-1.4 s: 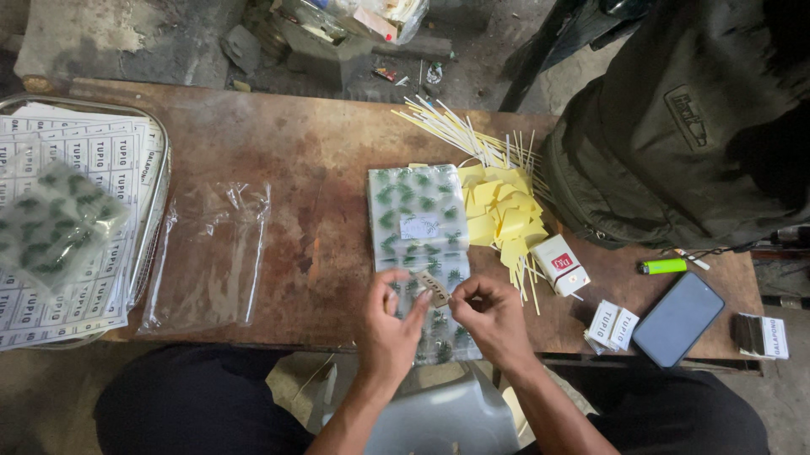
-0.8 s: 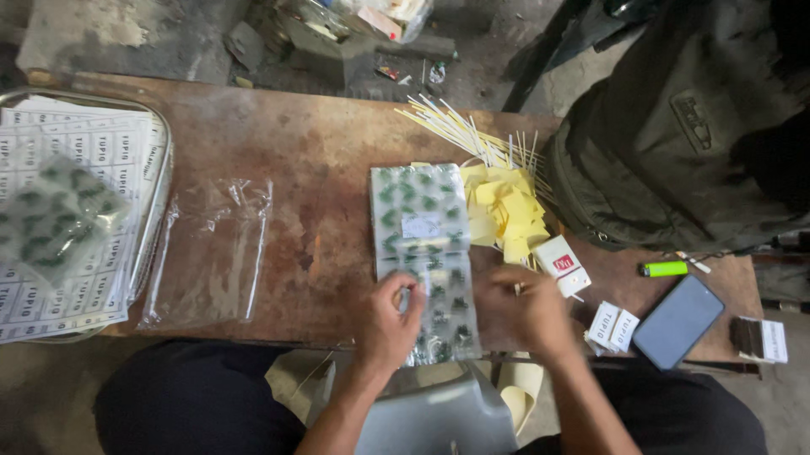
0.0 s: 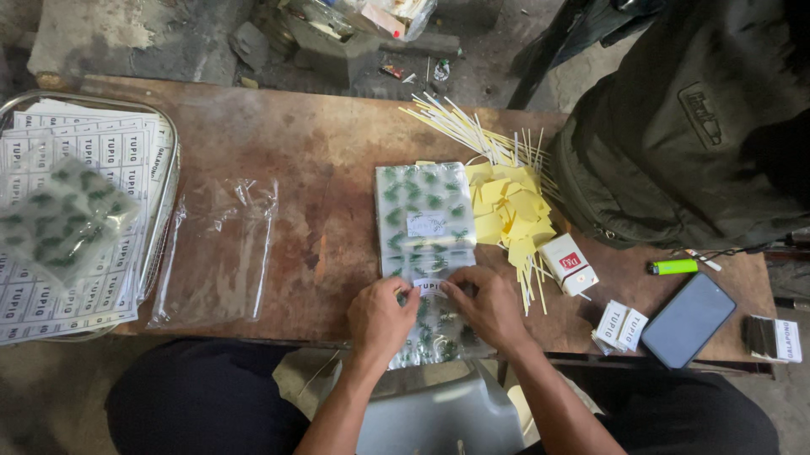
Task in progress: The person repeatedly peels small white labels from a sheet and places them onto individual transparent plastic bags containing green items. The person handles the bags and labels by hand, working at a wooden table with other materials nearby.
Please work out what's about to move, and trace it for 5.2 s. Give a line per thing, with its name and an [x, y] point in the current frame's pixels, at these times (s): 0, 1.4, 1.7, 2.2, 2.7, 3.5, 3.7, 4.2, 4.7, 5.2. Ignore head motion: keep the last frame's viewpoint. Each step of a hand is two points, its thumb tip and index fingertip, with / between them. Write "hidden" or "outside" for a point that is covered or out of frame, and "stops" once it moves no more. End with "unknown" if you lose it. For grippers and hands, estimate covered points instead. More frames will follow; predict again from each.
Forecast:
white TUPIG label: [429, 287] [426, 223] stops
white TUPIG label: hidden [326, 272] [393, 298] [402, 307] [426, 301] [438, 278] [439, 279] [442, 289] [430, 293] [432, 289]
clear bag with green leaf pattern: hidden [433, 280] [433, 280] [433, 280] [433, 280] [433, 280] [433, 280] [433, 280] [433, 280] [439, 314]
left hand: [418, 288]/[408, 293] [331, 240]/[346, 233] [366, 265]/[402, 239] [383, 271]/[419, 249] [444, 302]/[444, 296] [447, 305]/[441, 294] [444, 305]/[439, 300] [434, 299]/[427, 301] [421, 295]/[407, 295] [411, 313]/[405, 293]
right hand: [443, 288]/[450, 283] [435, 293]/[443, 286] [427, 311]/[419, 297] [422, 320]/[416, 313] [445, 305]/[445, 305] [452, 301]/[451, 304] [452, 307]/[453, 311] [461, 317]/[465, 304] [444, 296]/[451, 293] [447, 281]/[464, 274]

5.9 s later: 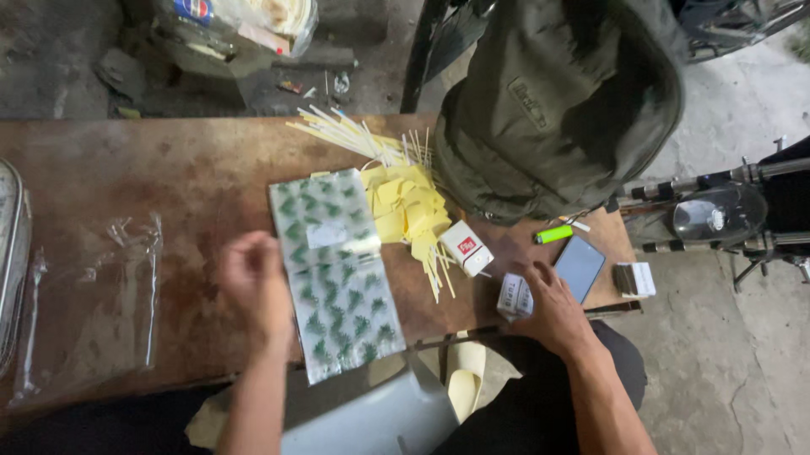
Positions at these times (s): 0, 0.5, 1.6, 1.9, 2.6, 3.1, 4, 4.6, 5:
small stack of white TUPIG labels: [510, 293] [504, 299] [360, 332] [338, 349] [355, 342] [340, 316] [349, 327] [330, 320] [326, 313]
white TUPIG label: hidden hidden hidden hidden hidden hidden [372, 319] [369, 299] [375, 292]
left hand: [269, 242]/[264, 238] [333, 291]/[329, 288] [383, 305]/[392, 304] [353, 323]/[374, 293] [371, 323]/[378, 288] [364, 308]/[369, 302] [386, 320]/[385, 320] [371, 311]/[361, 308] [357, 302]/[357, 304]
right hand: [504, 329]/[513, 260] [502, 314]/[518, 282] [396, 367]/[381, 280] [362, 373]/[336, 307] [368, 377]/[346, 305] [375, 330]/[376, 289] [392, 316]/[387, 313] [392, 312]/[395, 316] [424, 273]/[418, 278]

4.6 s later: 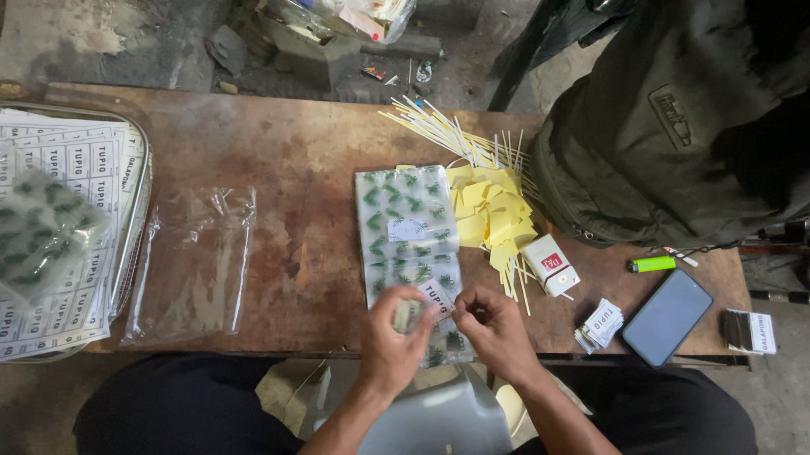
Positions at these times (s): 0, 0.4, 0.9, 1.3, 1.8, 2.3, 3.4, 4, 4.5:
small stack of white TUPIG labels: [405, 316] [398, 307] [404, 314] [382, 300] [363, 307] [318, 277] [399, 307] [403, 311] [402, 325]
white TUPIG label: [435, 297] [440, 291] [427, 305] [409, 298] [409, 294] [400, 229] stops
clear bag with green leaf pattern: [415, 288] [415, 288] [415, 288] [415, 288] [413, 319] [400, 215] stops
left hand: [437, 310]/[427, 305] [422, 298]/[421, 300] [434, 311]/[425, 312] [401, 303]/[390, 307] [381, 311]/[372, 307] [333, 267]/[333, 247] [431, 311]/[424, 308] [431, 310]/[423, 309] [438, 312]/[430, 316]
right hand: [455, 314]/[458, 318] [493, 277]/[485, 281] [433, 316]/[437, 308] [424, 298]/[431, 295] [430, 282]/[442, 273] [429, 300]/[428, 278] [436, 311]/[430, 309] [440, 313]/[436, 311] [444, 313]/[438, 311]

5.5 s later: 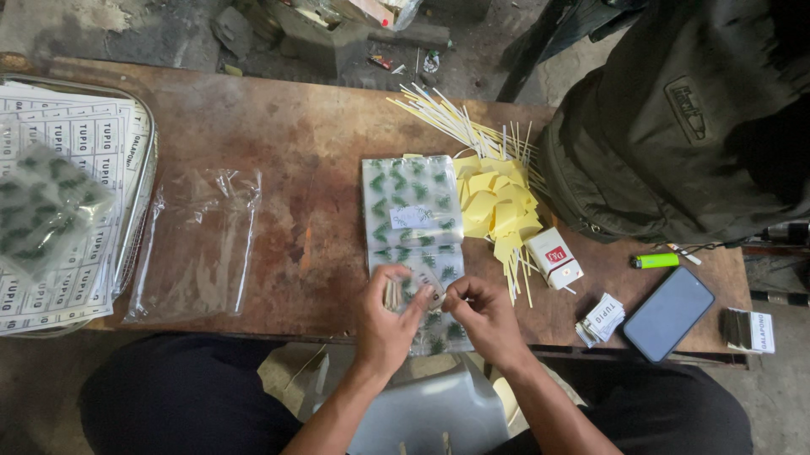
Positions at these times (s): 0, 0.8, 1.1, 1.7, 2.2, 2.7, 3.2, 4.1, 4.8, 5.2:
small stack of white TUPIG labels: [394, 294] [412, 303] [399, 296] [393, 291] [369, 295] [322, 251] [377, 284] [402, 301] [414, 309] [401, 303]
white TUPIG label: [428, 283] [430, 291] [416, 278] [413, 284] [408, 216] stops
clear bag with green leaf pattern: [430, 310] [430, 310] [430, 310] [430, 310] [410, 305] [408, 202] stops
left hand: [429, 287]/[414, 279] [432, 297]/[431, 303] [433, 294]/[422, 302] [407, 288]/[393, 293] [386, 296]/[380, 293] [349, 237]/[346, 230] [396, 272]/[397, 259] [427, 302]/[427, 291] [438, 313]/[436, 310] [431, 306]/[426, 304]
right hand: [446, 298]/[446, 304] [443, 310]/[446, 300] [434, 299]/[435, 291] [424, 281]/[436, 278] [407, 310]/[420, 307] [402, 315]/[424, 326] [432, 297]/[427, 281] [440, 304]/[435, 303] [438, 311]/[439, 302] [441, 314]/[441, 314]

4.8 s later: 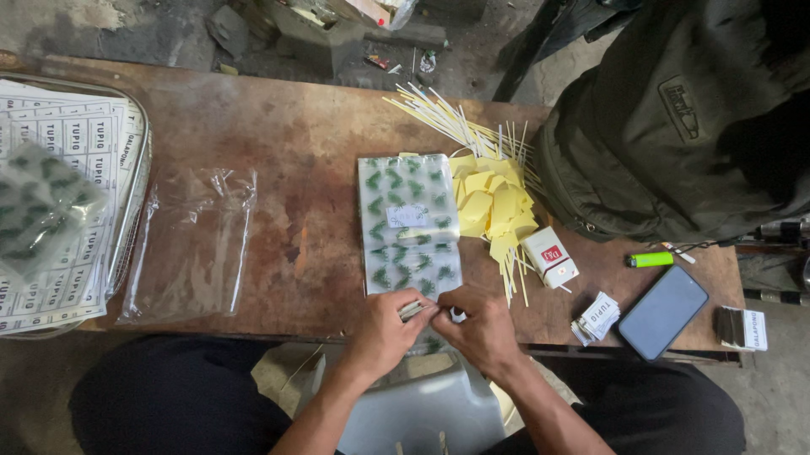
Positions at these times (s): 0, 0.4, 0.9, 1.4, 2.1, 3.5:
small stack of white TUPIG labels: [411, 310] [399, 304] [397, 301] [396, 297] [381, 293] [364, 276]
white TUPIG label: hidden [424, 318] [431, 304] [436, 290] [416, 291] [405, 213]
left hand: [436, 314]/[434, 311] [429, 307]/[424, 304] [427, 295]/[417, 293] [420, 294]/[421, 299] [408, 290]/[391, 296] [380, 267]/[383, 256]
right hand: [436, 311]/[437, 302] [439, 315]/[439, 315] [446, 303]/[447, 308] [482, 289]/[473, 280] [431, 292]/[434, 288] [425, 295]/[422, 275]

